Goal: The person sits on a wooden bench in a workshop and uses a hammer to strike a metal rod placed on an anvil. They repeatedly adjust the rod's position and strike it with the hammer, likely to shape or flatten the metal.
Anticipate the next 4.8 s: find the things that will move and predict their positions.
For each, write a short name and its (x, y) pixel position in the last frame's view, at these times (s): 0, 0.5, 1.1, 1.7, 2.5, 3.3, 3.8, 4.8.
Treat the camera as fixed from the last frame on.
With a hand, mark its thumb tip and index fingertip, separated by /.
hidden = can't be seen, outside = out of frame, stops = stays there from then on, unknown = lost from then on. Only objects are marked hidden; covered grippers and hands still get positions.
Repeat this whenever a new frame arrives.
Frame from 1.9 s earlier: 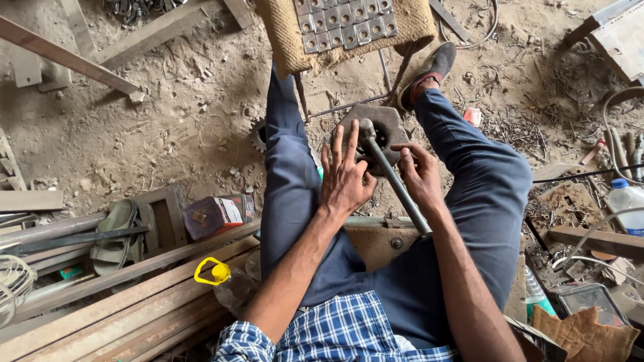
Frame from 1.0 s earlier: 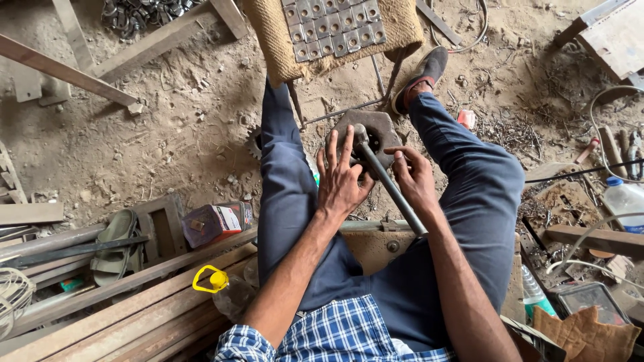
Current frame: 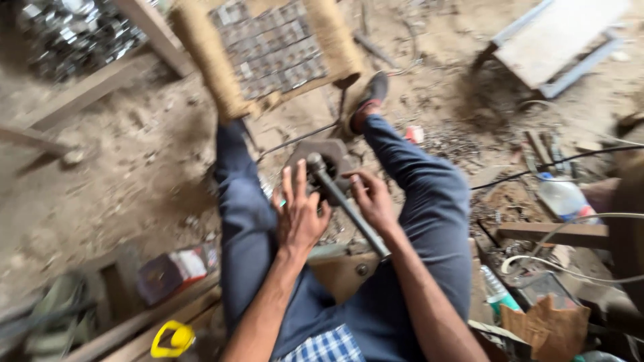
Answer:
left hand: (326, 204)/(315, 202) (354, 180)/(342, 180) (371, 184)/(353, 185) (346, 182)/(323, 190) (319, 184)/(308, 186) (327, 180)/(307, 184) (310, 190)/(300, 184) (289, 200)/(277, 200)
right hand: (352, 178)/(343, 176) (378, 155)/(369, 154) (397, 151)/(384, 149) (358, 158)/(348, 158) (336, 158)/(328, 157) (335, 158)/(327, 155) (328, 160)/(320, 158) (304, 178)/(297, 176)

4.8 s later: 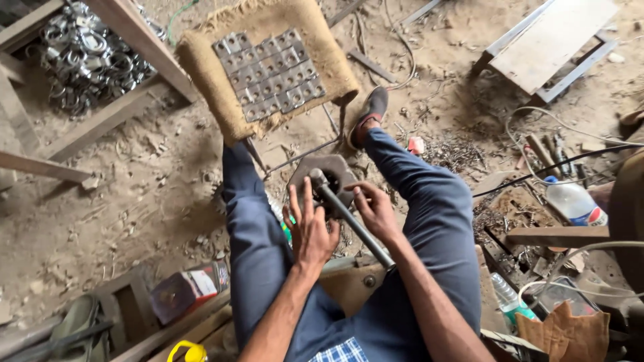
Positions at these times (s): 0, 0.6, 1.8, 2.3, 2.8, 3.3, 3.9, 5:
left hand: (339, 215)/(324, 216) (337, 226)/(331, 222) (331, 234)/(323, 236) (319, 234)/(316, 235) (309, 236)/(318, 231) (315, 230)/(314, 228) (313, 226)/(315, 226) (313, 225)/(322, 217)
right hand: (354, 190)/(346, 188) (361, 194)/(352, 192) (361, 203)/(351, 201) (351, 206)/(342, 204) (352, 204)/(343, 203) (353, 197)/(344, 196) (352, 193)/(343, 192) (356, 190)/(347, 190)

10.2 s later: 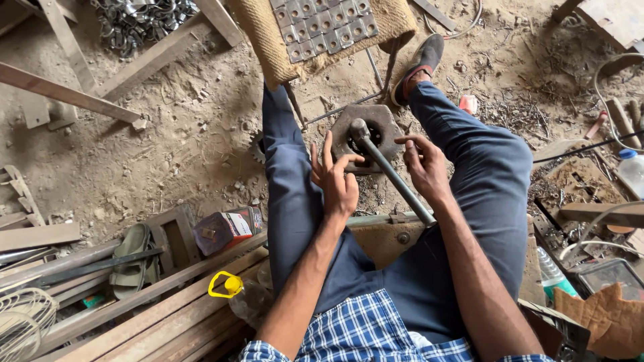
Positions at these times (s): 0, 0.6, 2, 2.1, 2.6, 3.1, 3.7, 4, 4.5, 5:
metal-handled hammer: (390, 173) (390, 173) (390, 173) (390, 173) (390, 173) (390, 173) (353, 145) (357, 140) (355, 148) (353, 154)
small metal hinge plate with hole: hidden hidden hidden hidden hidden (308, 181) (288, 134) (306, 129) (312, 136) (310, 139)
left hand: (350, 174)/(361, 168) (370, 162)/(362, 161) (361, 179)/(358, 174) (347, 180)/(345, 173) (274, 174)/(270, 167) (306, 180)/(312, 174) (296, 129)/(287, 120) (314, 122)/(313, 119) (322, 138)/(305, 132) (316, 143)/(304, 129)
right hand: (407, 142)/(397, 142) (485, 178)/(478, 167) outside outside outside (315, 183)/(317, 177) (356, 159)/(352, 137) (365, 160)/(362, 134) (358, 171)/(354, 147) (356, 177)/(352, 154)

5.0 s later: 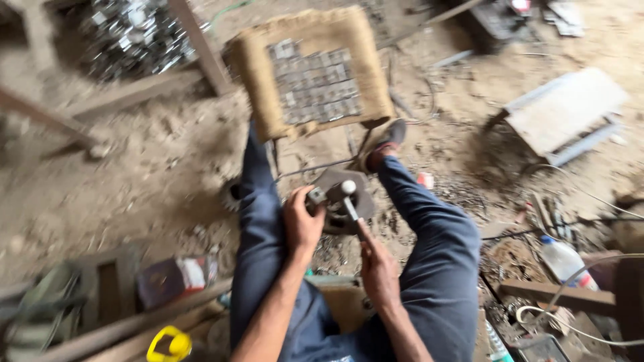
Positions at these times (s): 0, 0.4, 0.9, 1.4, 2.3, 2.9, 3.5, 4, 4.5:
metal-handled hammer: (355, 218) (355, 220) (377, 200) (356, 190) (353, 234) (361, 234) (362, 233) (366, 257) (383, 238)
small metal hinge plate with hole: (316, 197) (329, 188) (323, 184) (310, 179) (309, 214) (308, 212) (306, 223) (300, 227) (345, 251)
left hand: (321, 203)/(312, 186) (337, 195)/(327, 178) (314, 186)/(316, 173) (280, 178)/(287, 166) (316, 220)/(304, 207) (310, 212)/(306, 203) (316, 218)/(307, 214) (312, 220)/(310, 221) (353, 249)/(354, 247)
right hand: (363, 245)/(363, 220) (379, 244)/(379, 217) (372, 225)/(376, 205) (342, 216)/(340, 192) (367, 275)/(368, 248) (385, 271)/(384, 242) (380, 277)/(373, 245) (369, 275)/(371, 249) (362, 265)/(362, 248)

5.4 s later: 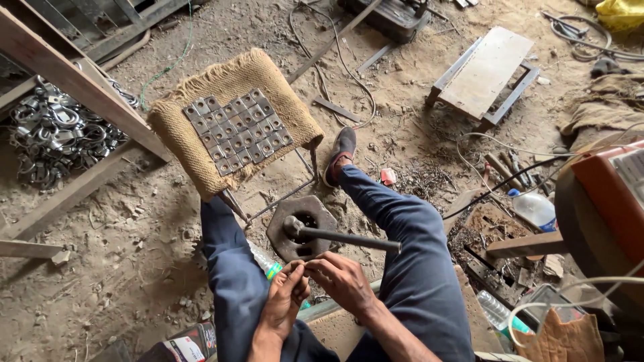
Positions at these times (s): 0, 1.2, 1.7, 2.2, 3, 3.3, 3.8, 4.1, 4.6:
small metal hinge plate with hole: (301, 269) (303, 257) (290, 259) (301, 253) (309, 255) stops
left hand: (301, 269)/(305, 266) (304, 259)/(308, 258) (294, 253)/(299, 258) (307, 254)/(303, 243) (312, 258)/(310, 250) (319, 256)/(314, 250) (316, 251)/(318, 250) (321, 252)/(321, 248) (317, 254)/(316, 248)
right hand: (307, 273)/(309, 265) (310, 260)/(313, 255) (308, 258)/(311, 255) (310, 253)/(311, 252) (315, 255)/(314, 251) (317, 254)/(317, 247) stops

